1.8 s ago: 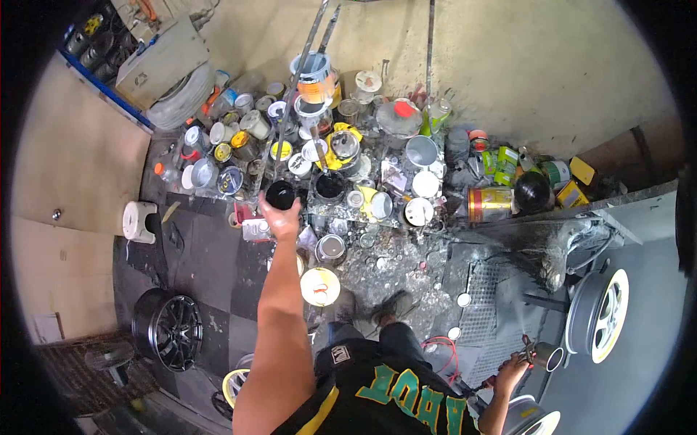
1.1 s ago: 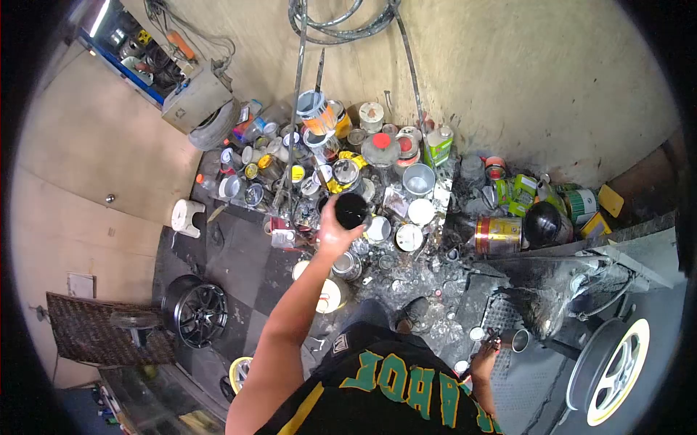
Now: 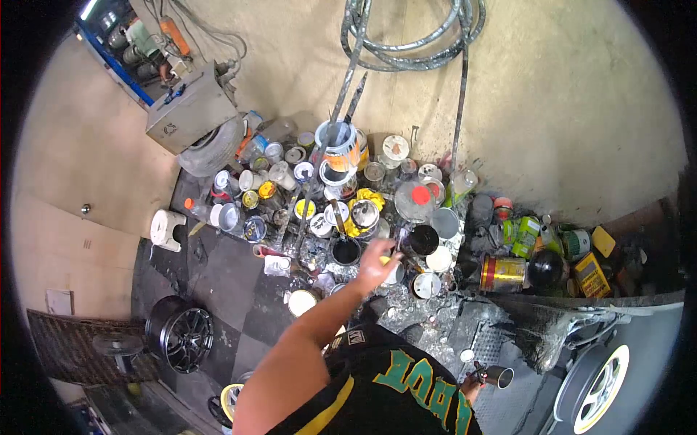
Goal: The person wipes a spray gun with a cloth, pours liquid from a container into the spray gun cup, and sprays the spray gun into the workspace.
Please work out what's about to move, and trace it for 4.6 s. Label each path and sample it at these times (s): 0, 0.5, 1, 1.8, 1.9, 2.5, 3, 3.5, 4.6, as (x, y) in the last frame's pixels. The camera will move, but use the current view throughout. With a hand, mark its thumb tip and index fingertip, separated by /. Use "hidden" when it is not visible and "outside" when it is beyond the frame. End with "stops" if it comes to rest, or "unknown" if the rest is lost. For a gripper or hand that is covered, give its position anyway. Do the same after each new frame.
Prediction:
metal spray gun with cup: (491, 376) (494, 363) (494, 366) (528, 337) (538, 330) (566, 318) (582, 303) (572, 327) (541, 373)
gray hose with red air blow gun: (325, 147) (325, 147) (263, 168) (371, 240) (396, 243) (431, 261) (406, 246) (411, 199) outside
left hand: (395, 255)/(387, 241) (306, 256)/(295, 244) (282, 271)/(280, 265) (413, 271)/(421, 266) (437, 272)/(450, 271) (495, 322)/(499, 323) (480, 326)/(482, 324) (516, 287)/(512, 286) outside
right hand: (471, 377)/(471, 372) (472, 369)/(482, 361) (472, 372)/(480, 365) (493, 362)/(513, 340) (496, 359)/(518, 335) (547, 321)/(544, 315) (555, 302)/(556, 303) (544, 327)/(548, 327) (515, 370)/(520, 371)

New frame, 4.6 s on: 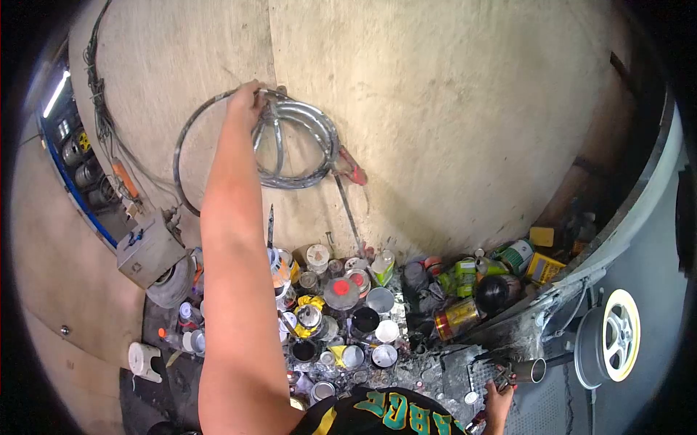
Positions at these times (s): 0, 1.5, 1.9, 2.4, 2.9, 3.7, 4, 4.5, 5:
metal spray gun with cup: (519, 372) (498, 370) (498, 374) (497, 380) (495, 364) (488, 379) (485, 375) (483, 376) (486, 381)
gray hose with red air blow gun: (261, 92) (344, 189) (365, 209) (351, 147) (290, 93) (263, 104) (260, 101) (269, 100) (271, 101)
left hand: (259, 84)/(264, 85) (328, 167)/(293, 148) (371, 260)/(361, 251) (375, 242)/(374, 239) (380, 174)/(383, 174) (300, 150)/(303, 148) (310, 145)/(313, 144) (349, 151)/(352, 152) (341, 172)/(342, 172)
right hand: (490, 384)/(497, 381) (472, 384)/(476, 386) (472, 387)/(477, 388) (472, 391)/(478, 391) (468, 380)/(474, 379) (462, 393)/(472, 386) (458, 392)/(469, 380) (456, 392)/(465, 385) (458, 396)/(470, 388)

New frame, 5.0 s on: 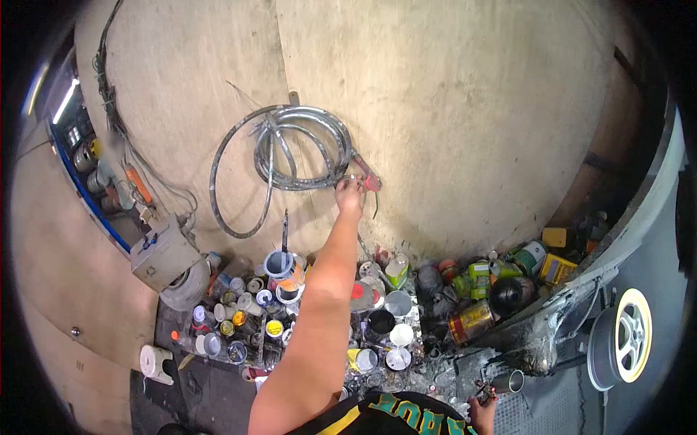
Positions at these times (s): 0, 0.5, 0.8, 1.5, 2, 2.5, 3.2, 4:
metal spray gun with cup: (499, 384) (496, 382) (494, 385) (492, 398) (545, 398) (589, 407) (568, 416) (540, 425)
gray hose with red air blow gun: (283, 107) (284, 104) (285, 103) (364, 132) stops
left hand: (354, 176)/(355, 176) (360, 191)/(357, 192) (370, 209)/(364, 210) (422, 406)/(430, 413) (484, 426)/(484, 424) outside/(561, 429) (556, 429)/(562, 423) outside/(537, 433)
right hand: (471, 399)/(483, 390) (469, 397)/(476, 390) (467, 398)/(475, 396) (480, 410)/(480, 412) (525, 415)/(535, 401) (569, 423)/(571, 415) (549, 434)/(558, 420) outside

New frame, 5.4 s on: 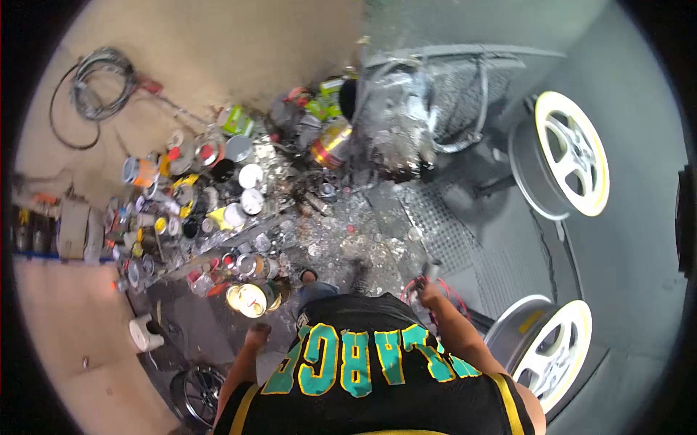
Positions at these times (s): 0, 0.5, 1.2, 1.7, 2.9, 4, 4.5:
metal spray gun with cup: (429, 275) (398, 242) (417, 233) (417, 224) (358, 297) (350, 350) (345, 356)
green and white can with gold lid: (256, 299) (256, 299) (256, 299) (256, 299) (249, 304) (371, 287) (348, 284)
left hand: (272, 332)/(271, 329) (294, 336)/(296, 332) (293, 324)/(295, 326) (283, 340)/(282, 340) (248, 308)/(247, 306) (335, 352)/(340, 354) (317, 357)/(324, 359)
right hand: (413, 299)/(411, 294) (396, 267)/(399, 266) (403, 251)/(405, 236) (398, 245)/(401, 236) (352, 323)/(351, 311) (363, 368)/(358, 362) (358, 379)/(353, 377)

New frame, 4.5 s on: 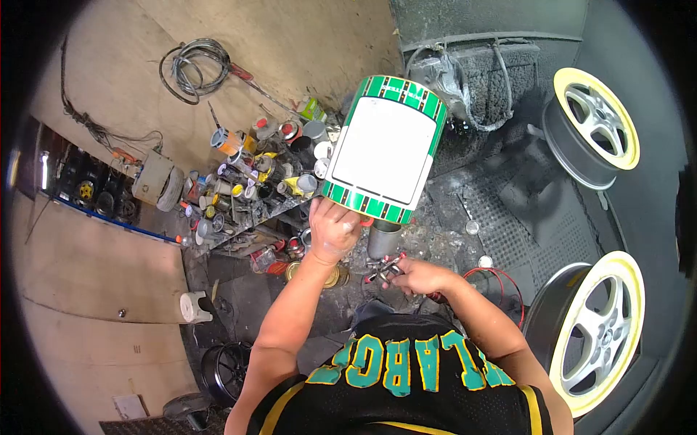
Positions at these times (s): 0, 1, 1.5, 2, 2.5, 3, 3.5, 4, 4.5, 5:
metal spray gun with cup: (383, 254) (370, 275) (423, 230) (424, 164) (408, 124) (408, 153) (393, 183) (399, 170) (407, 151) (420, 150)
green and white can with gold lid: (384, 150) (342, 228) (312, 311) (321, 288) (318, 268) stops
left hand: (355, 219)/(360, 213) (345, 234)/(336, 232) (318, 305)/(316, 306) (319, 286)/(319, 280) (310, 262)/(307, 257) (342, 235)/(344, 236) (385, 196)/(389, 203) (392, 182)/(397, 189) (390, 196)/(391, 200) (383, 256)/(389, 253)
right hand: (393, 283)/(389, 285) (380, 296)/(377, 289) (417, 249)/(417, 237) (412, 193)/(412, 193) (401, 153)/(403, 149) (397, 178)/(401, 176) (394, 196)/(396, 192) (405, 184)/(407, 184) (410, 171)/(406, 161) (419, 169)/(414, 159)

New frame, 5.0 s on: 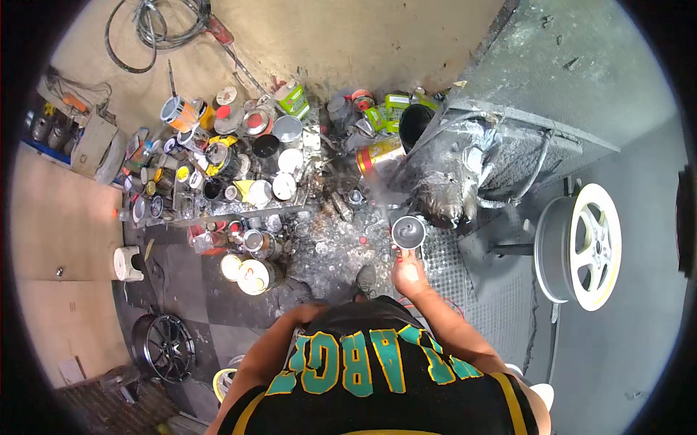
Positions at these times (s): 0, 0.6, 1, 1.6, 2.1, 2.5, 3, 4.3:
metal spray gun with cup: (407, 236) (403, 227) (405, 228) (405, 229) (412, 223) (391, 225) (357, 260) (338, 307)
left hand: (327, 318)/(334, 313) (333, 319)/(339, 314) (332, 320)/(337, 314) (330, 320)/(335, 314) (323, 322)/(329, 314) (297, 321)/(296, 328) (258, 301)/(257, 301) (259, 308)/(257, 300)
right hand: (397, 261)/(396, 244) (402, 261)/(402, 241) (399, 259)/(400, 238) (399, 256)/(398, 239) (399, 254)/(401, 237) (384, 256)/(387, 238) (359, 292)/(357, 273) (341, 332)/(341, 320)

